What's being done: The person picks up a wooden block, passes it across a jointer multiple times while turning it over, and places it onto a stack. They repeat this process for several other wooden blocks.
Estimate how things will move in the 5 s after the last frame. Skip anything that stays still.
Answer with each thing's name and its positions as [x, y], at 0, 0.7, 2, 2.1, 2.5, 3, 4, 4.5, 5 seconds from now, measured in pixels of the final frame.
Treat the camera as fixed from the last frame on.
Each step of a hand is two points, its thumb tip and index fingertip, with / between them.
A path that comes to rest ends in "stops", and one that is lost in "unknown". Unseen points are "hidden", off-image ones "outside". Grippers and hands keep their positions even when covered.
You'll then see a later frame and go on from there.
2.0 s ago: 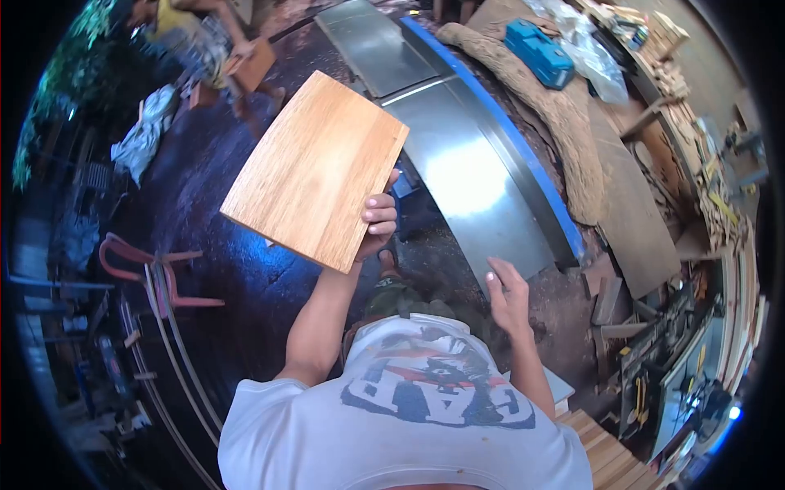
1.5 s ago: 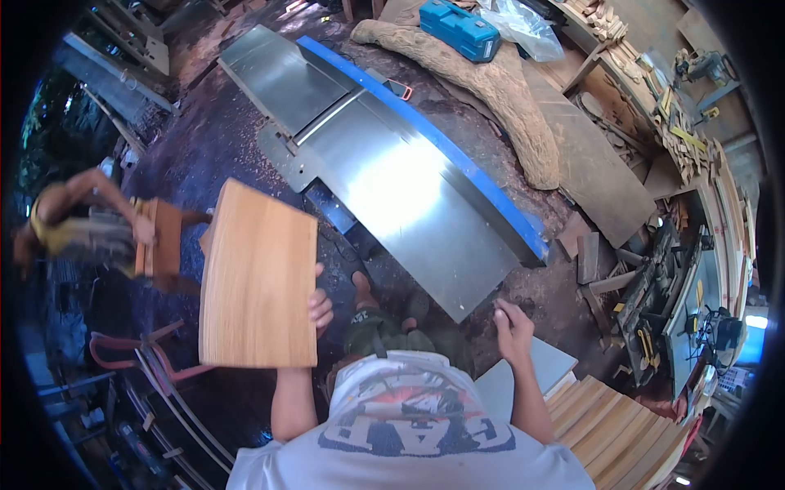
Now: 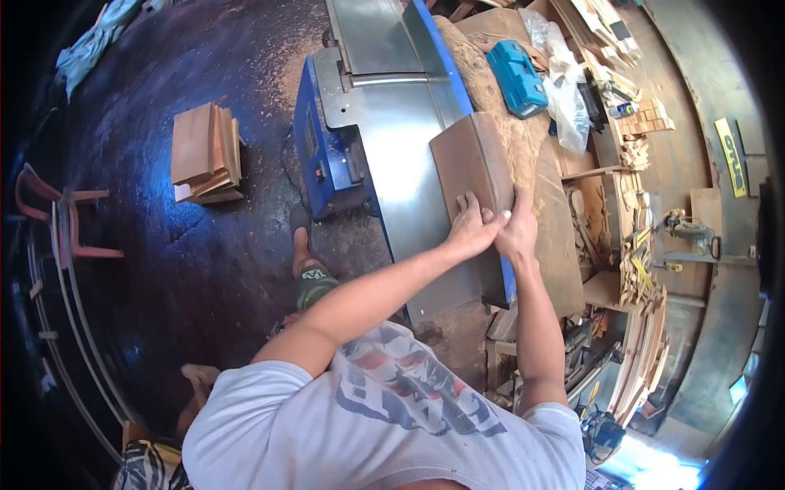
light brown wooden block: [472, 169] [448, 98] [411, 11] [408, 4] [415, 18] [476, 214] [453, 97] [442, 69] [430, 42]
left hand: [508, 217]/[463, 195] [478, 124]/[450, 126] [434, 14]/[427, 30] [428, 5]/[423, 20] [437, 39]/[420, 37] [521, 253]/[477, 217] [481, 123]/[438, 96] [467, 87]/[425, 67] [453, 54]/[414, 43]
right hand: [486, 211]/[519, 184] [474, 125]/[483, 90] [429, 12]/outside [426, 7]/outside [433, 42]/[452, 15] [497, 261]/[521, 227] [471, 136]/[483, 97] [457, 99]/[470, 66] [445, 64]/[457, 36]

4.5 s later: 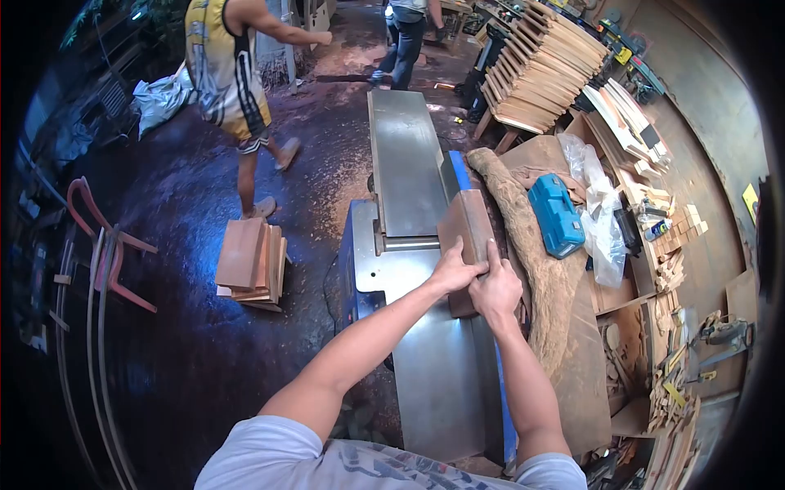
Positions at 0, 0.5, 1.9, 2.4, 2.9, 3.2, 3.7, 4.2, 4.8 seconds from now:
light brown wooden block: [466, 245] [459, 212] [443, 158] [484, 374] [487, 346] [479, 310] [469, 267] [465, 243] [456, 200]
left hand: [488, 266]/[452, 238] [479, 226]/[446, 207] [461, 168]/[452, 157] [500, 407]/[473, 362] [510, 384]/[473, 340] [505, 344]/[466, 300] [494, 289]/[456, 252] [486, 261]/[450, 227] [475, 209]/[443, 185]
right hand: [476, 278]/[493, 242] [469, 239]/[484, 206] [453, 182]/[466, 153] [489, 415]/[515, 386] [497, 399]/[517, 363] [490, 352]/[508, 314] [482, 300]/[498, 262] [476, 272]/[492, 239] [463, 220]/[476, 190]

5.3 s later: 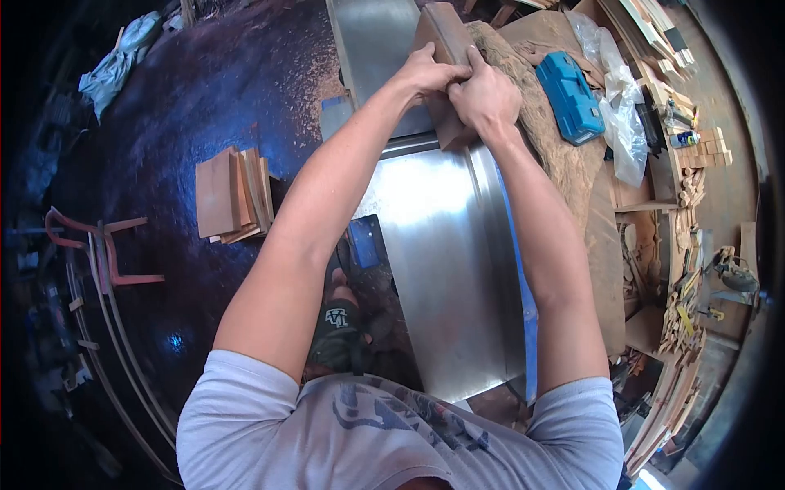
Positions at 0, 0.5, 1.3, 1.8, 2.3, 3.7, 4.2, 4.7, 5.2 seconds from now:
light brown wooden block: [445, 64] [436, 34] [495, 308] [512, 273] [495, 207] [460, 105] [453, 89] [443, 67] [437, 56]
left hand: [471, 71]/[436, 47] [455, 49]/[437, 25] [433, 434]/[449, 384] [537, 348]/[495, 297] [533, 289]/[483, 230] [498, 139]/[447, 107] [488, 105]/[439, 82] [469, 66]/[426, 49] [286, 80]/[303, 74]
right hand: [460, 87]/[474, 51] [448, 60]/[465, 27] [534, 389]/[523, 345] [518, 355]/[545, 327] [519, 290]/[539, 249] [488, 153]/[500, 107] [479, 117]/[487, 76] [462, 77]/[468, 42] [426, 44]/[453, 9]

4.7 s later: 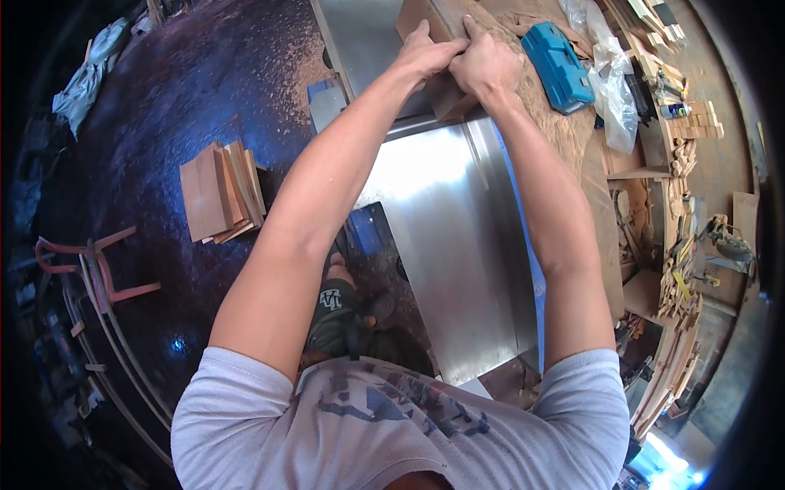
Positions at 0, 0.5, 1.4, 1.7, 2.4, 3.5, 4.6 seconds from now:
light brown wooden block: [435, 43] [421, 27] [258, 318] [197, 250] [198, 199] stops
orange-brown wooden block: hidden hidden hidden hidden hidden outside [466, 455]
left hand: [471, 44]/[419, 26] [278, 69]/[293, 61] [245, 346]/[243, 329] [189, 267]/[192, 261] [203, 229]/[209, 230] outside [413, 417]/[417, 368]
right hand: [462, 55]/[467, 18] [425, 21]/outside [281, 340]/[298, 301] [265, 284]/[278, 265] [336, 395]/[360, 389] outside [457, 479]/outside

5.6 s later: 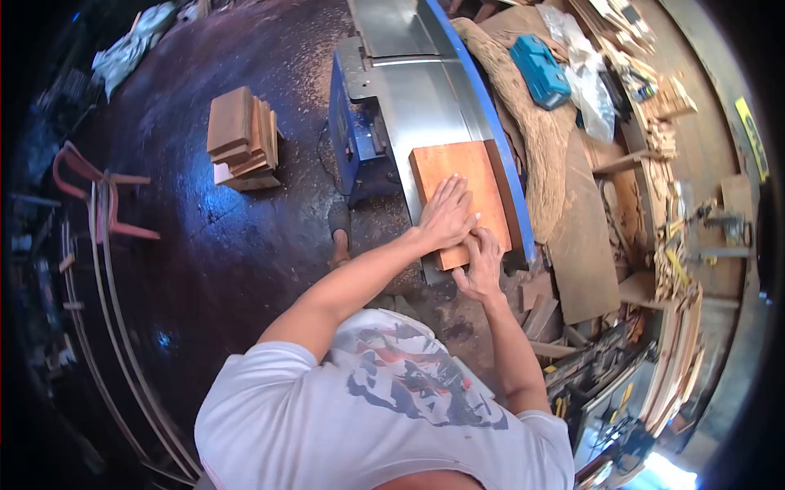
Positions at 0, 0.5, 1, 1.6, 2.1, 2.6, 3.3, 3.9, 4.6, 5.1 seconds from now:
orange-brown wooden block: [460, 200] [447, 151] [443, 132] [433, 108] [423, 86] [422, 81] [417, 66] [411, 52] [402, 33] [394, 19]
left hand: [476, 216]/[469, 191] [467, 149]/[454, 131] [437, 152]/[437, 135] [431, 127]/[430, 97] [423, 101]/[421, 75] [421, 95]/[419, 69] [415, 78]/[415, 56] [406, 62]/[408, 42] [396, 39]/[399, 22] unknown
right hand: [456, 267]/[466, 233] [440, 187]/[454, 159] [434, 162]/[446, 131] [427, 139]/[433, 108] [419, 112]/[424, 85] [417, 107]/[422, 81] [410, 87]/[415, 63] [404, 67]/[409, 47] [395, 44]/[400, 25] [389, 32]/[394, 15]

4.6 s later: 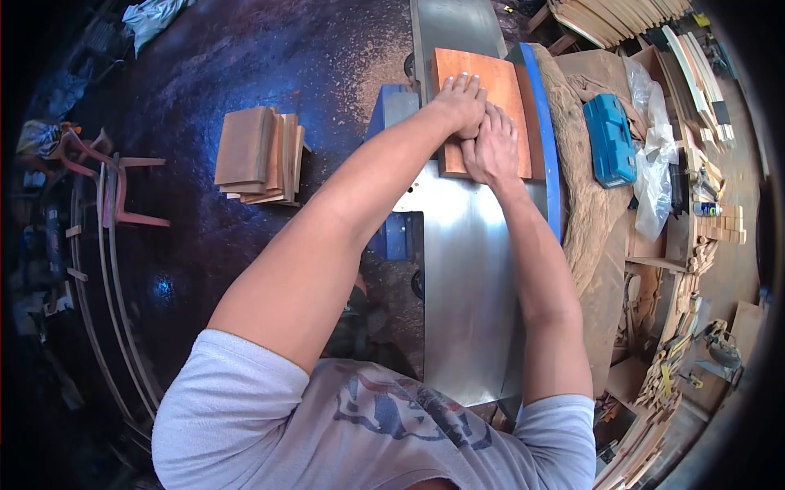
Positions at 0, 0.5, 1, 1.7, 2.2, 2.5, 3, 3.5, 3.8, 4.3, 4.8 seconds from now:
orange-brown wooden block: [481, 114] [476, 88] [450, 42] [220, 181] [473, 359] [485, 367] [488, 285] [488, 234] [489, 228] [490, 224] [491, 215]
right hand: [467, 136]/[481, 103] [464, 109]/[477, 80] [425, 54]/[444, 40] [458, 353]/[452, 328] [467, 413]/[484, 395] [459, 398]/[478, 387] [462, 321]/[490, 294] [463, 281]/[493, 245] [463, 274]/[491, 242] [464, 267]/[493, 233] [463, 259]/[492, 222]

